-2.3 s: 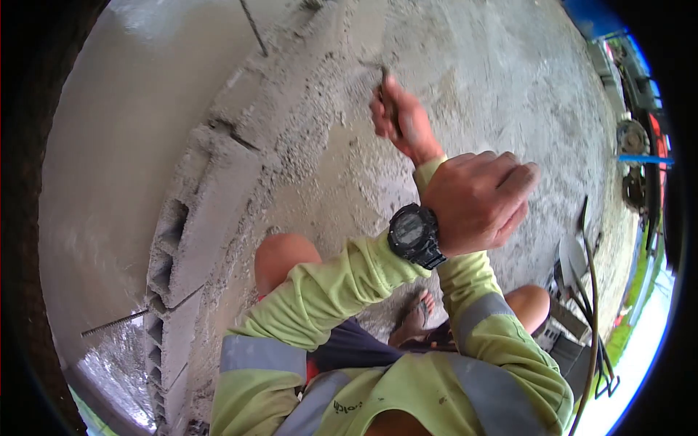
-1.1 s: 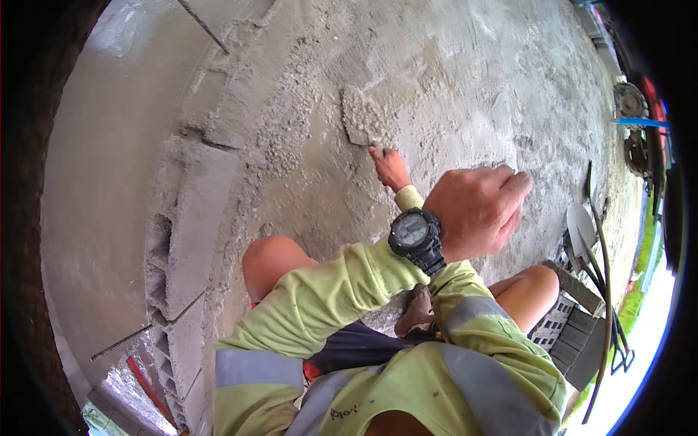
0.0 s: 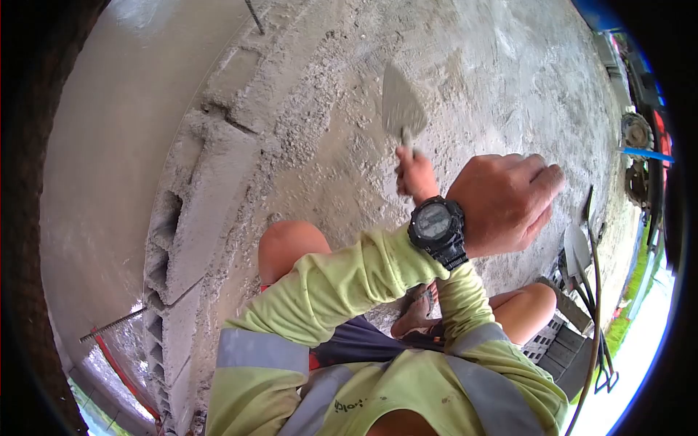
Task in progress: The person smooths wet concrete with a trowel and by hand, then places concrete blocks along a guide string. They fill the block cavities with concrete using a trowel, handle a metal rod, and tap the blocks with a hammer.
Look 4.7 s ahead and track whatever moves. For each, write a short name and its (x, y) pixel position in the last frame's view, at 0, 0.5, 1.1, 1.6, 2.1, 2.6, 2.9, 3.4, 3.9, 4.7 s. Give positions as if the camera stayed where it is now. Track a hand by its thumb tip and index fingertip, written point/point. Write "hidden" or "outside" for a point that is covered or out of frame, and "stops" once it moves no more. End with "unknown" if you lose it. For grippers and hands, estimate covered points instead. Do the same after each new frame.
pointed metal masonry trowel: (402, 111) (328, 105) (348, 60) outside outside (401, 108) (461, 205) (505, 216) (490, 174) (340, 139)
left hand: (543, 195)/(550, 180) (537, 196)/(544, 183) (539, 194)/(549, 180) (544, 179)/(563, 166) (549, 197)/(565, 185) (542, 212)/(549, 203) (512, 260)/(516, 251) (503, 265)/(501, 256) (498, 265)/(499, 255) (385, 287)/(379, 287)
right hand: (396, 149)/(398, 161) (311, 132)/(311, 142) (341, 87)/(333, 99) outside (356, 25)/(367, 20) (393, 154)/(395, 163) (445, 228)/(437, 239) (494, 223)/(481, 228) (484, 188)/(473, 193) (403, 187)/(399, 212)

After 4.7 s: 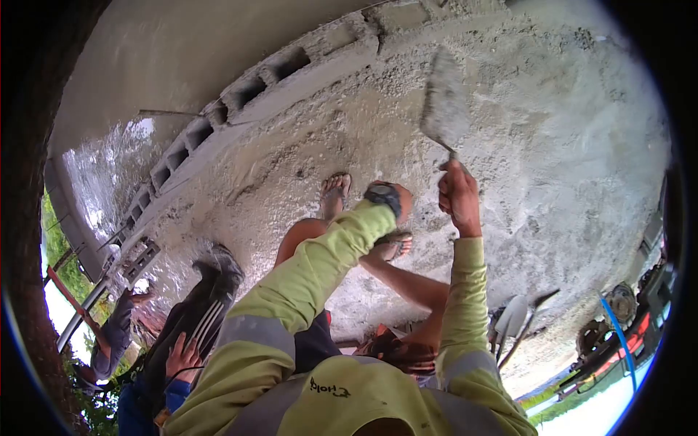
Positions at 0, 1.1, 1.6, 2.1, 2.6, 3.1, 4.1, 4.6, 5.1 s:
pointed metal masonry trowel: (444, 111) (348, 40) (463, 229) (459, 225) (470, 176) (486, 177) (330, 59) (306, 45) (501, 200)
left hand: (396, 211)/(390, 209) (274, 241)/(273, 237) (381, 252)/(382, 245) (397, 230)/(395, 224) (426, 223)/(424, 214) (399, 185)/(405, 174) (400, 183)/(399, 181) (391, 180)/(390, 176) (385, 187)/(388, 177)
right hand: (457, 162)/(442, 172) (388, 90)/(403, 79) (441, 242)/(433, 249) (444, 225)/(433, 230) (462, 192)/(453, 195) (479, 188)/(474, 196) (384, 86)/(403, 89) (335, 57)/(341, 38) (483, 211)/(476, 220)

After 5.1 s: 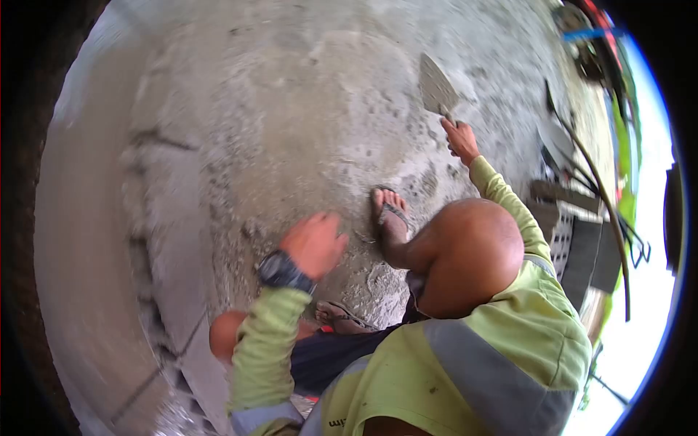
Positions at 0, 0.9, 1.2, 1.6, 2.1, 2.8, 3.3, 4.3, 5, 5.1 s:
pointed metal masonry trowel: (438, 92) (435, 80) (412, 70) (267, 97) (115, 258) (353, 65) (421, 116) (287, 85) (126, 323) (128, 335)
left hand: (342, 238)/(334, 225) (342, 230)/(334, 216) (344, 241)/(334, 230) (339, 247)/(336, 240) (332, 254)/(329, 246) (338, 250)/(331, 240) (328, 236)/(318, 226) (337, 241)/(333, 241) (334, 212)/(334, 210) (335, 219)/(334, 218)
right hand: (442, 120)/(448, 135) (443, 87)/(448, 99) (435, 91)/(442, 105) (338, 104)/(361, 109) (128, 226)/(124, 200) (393, 110)/(410, 116) (429, 129)/(430, 144) (351, 96)/(365, 112) (125, 303)/(116, 279) (129, 314)/(111, 298)

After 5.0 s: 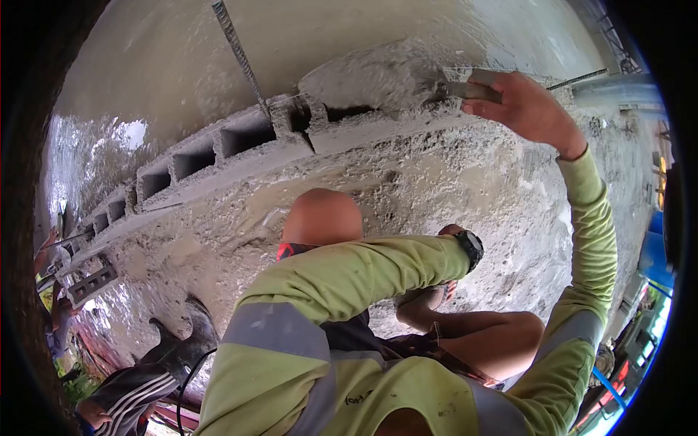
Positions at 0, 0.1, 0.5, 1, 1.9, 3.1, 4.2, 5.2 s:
pointed metal masonry trowel: (398, 80) (391, 82) (560, 194) (505, 286) (540, 208) (551, 179) (532, 217) (405, 77)
left hand: (459, 252)/(457, 252) (458, 256)/(456, 254) (451, 276)/(449, 269) (454, 272)/(458, 260) (449, 270)/(447, 265) (454, 275)/(454, 268) (451, 267)/(450, 256) unknown
right hand: (472, 108)/(478, 96) (467, 112)/(475, 90) (547, 235)/(547, 237) (494, 299)/(483, 304) (545, 246)/(536, 255) (542, 235)/(540, 242) (527, 237)/(516, 240) (482, 100)/(489, 98)

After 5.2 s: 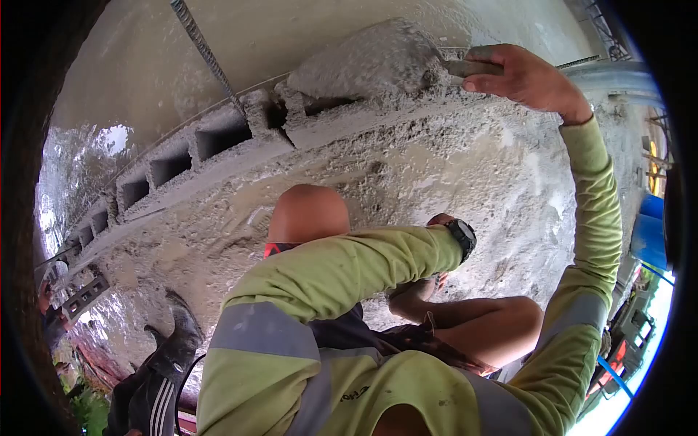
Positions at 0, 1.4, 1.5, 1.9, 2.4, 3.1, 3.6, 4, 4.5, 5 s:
pointed metal masonry trowel: (387, 63) (404, 115) (399, 118) (432, 105) (413, 115) (376, 123) (518, 112) (559, 207) (501, 288) (525, 255)
right hand: (472, 86)/(479, 83) (436, 198)/(448, 173) (434, 203)/(444, 177) (449, 202)/(463, 181) (442, 212)/(456, 190) (421, 217)/(436, 189) (542, 162)/(541, 186) (546, 252)/(540, 260) (489, 302)/(474, 304) (517, 267)/(510, 273)

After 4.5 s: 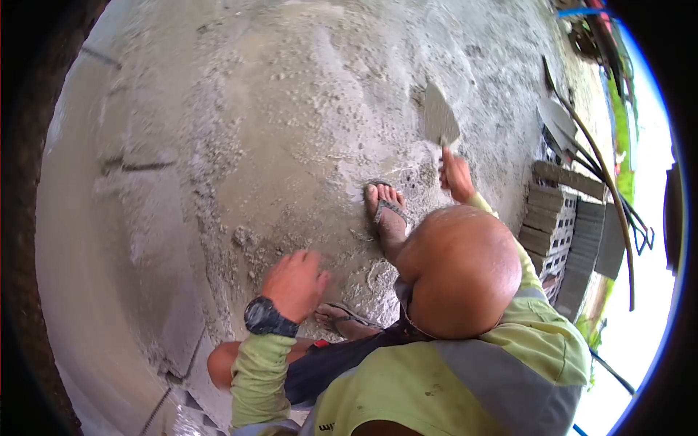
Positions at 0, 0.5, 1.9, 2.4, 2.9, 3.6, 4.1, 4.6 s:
pointed metal masonry trowel: (440, 120) (412, 63) (140, 239) (144, 363) (149, 392) (147, 434) (253, 21) (414, 70)
left hand: (325, 277)/(316, 260) (329, 256)/(320, 239) (347, 260)/(347, 250) (333, 258)/(331, 247) (312, 266)/(307, 259) (316, 266)/(309, 266) (283, 266)/(272, 257) (275, 238)/(261, 218)
right hand: (448, 149)/(441, 165) (425, 82)/(427, 96) (144, 220)/(203, 202) (108, 373)/(110, 355) (119, 412)/(107, 399) outside (334, 71)/(357, 65) (422, 91)/(424, 106)

